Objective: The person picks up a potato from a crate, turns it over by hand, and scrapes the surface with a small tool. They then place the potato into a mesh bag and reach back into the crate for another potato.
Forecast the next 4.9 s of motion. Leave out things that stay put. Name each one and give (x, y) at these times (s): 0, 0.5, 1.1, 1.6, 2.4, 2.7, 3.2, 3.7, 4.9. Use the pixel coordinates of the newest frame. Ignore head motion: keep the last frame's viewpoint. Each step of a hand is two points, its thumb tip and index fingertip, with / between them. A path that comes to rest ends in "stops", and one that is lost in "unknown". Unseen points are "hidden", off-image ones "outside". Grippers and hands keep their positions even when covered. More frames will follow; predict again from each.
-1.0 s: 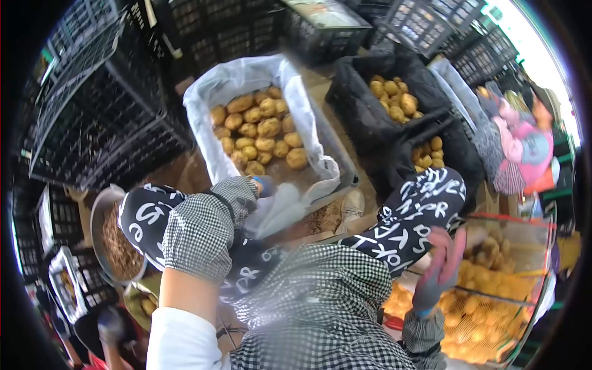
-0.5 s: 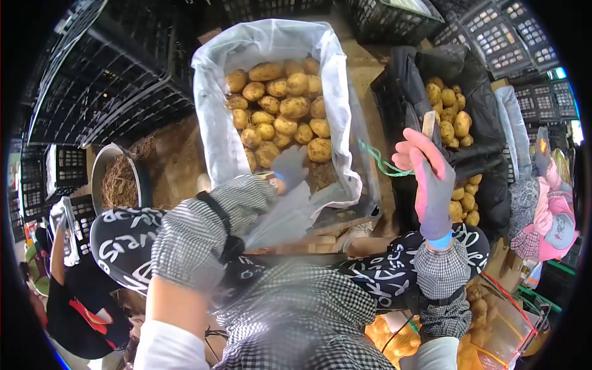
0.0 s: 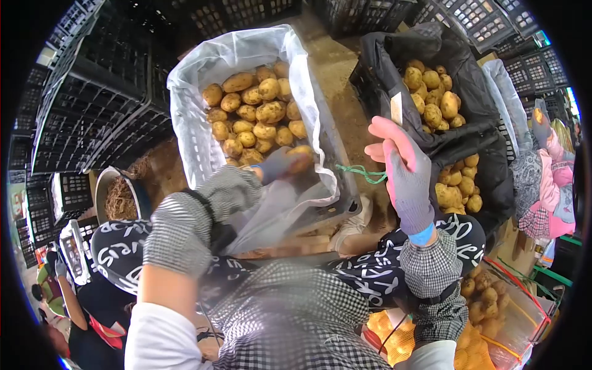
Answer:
large round yellow potato: (299, 158) (280, 193) (276, 185) (296, 192) (303, 196) (295, 182) (297, 183) (294, 186) (287, 175)
small scraper with green cord: (397, 111) (366, 121) (326, 136) (308, 144) (304, 156) (307, 150) (314, 135) (302, 142) (316, 166)
left hand: (307, 156)/(304, 154) (252, 180)/(282, 181) (247, 164)/(282, 168) (279, 180)/(298, 181) (302, 213)/(302, 173) (299, 202)/(273, 143) (284, 206)/(285, 147) (256, 178)/(286, 160) (293, 207)/(271, 169)
right hand: (387, 142)/(379, 120) (283, 202)/(288, 160) (318, 170)/(319, 150) (302, 177)/(305, 152) (316, 169)/(309, 169) (312, 185)/(301, 153) (301, 222)/(309, 145) (304, 217)/(304, 153) (340, 184)/(323, 157)

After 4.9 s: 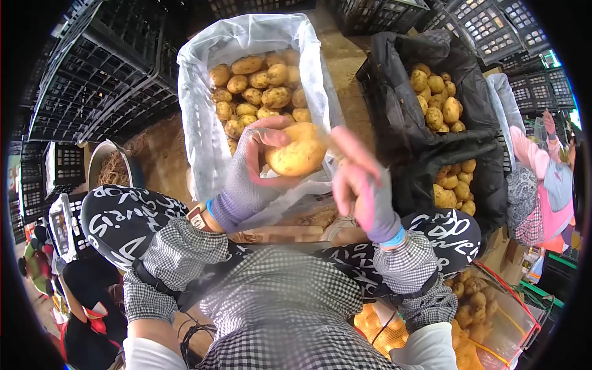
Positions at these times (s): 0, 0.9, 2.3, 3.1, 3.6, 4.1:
large round yellow potato: (296, 150) (464, 179) hidden hidden hidden hidden
oval yellow potato with brown spots: (267, 113) hidden (303, 151) (295, 154) (295, 155) (298, 144)
small scraper with green cord: (327, 142) hidden (321, 128) hidden hidden hidden
left hand: (299, 183)/(282, 141) (278, 121)/(259, 105) (287, 152)/(299, 138) (304, 187)/(299, 137) (303, 179)/(290, 133) (298, 172)/(286, 122)
right hand: (351, 159)/(335, 135) (469, 165)/(457, 147) (295, 182)/(306, 135) (320, 136)/(302, 140) (310, 147)/(309, 141) (301, 162)/(298, 131)

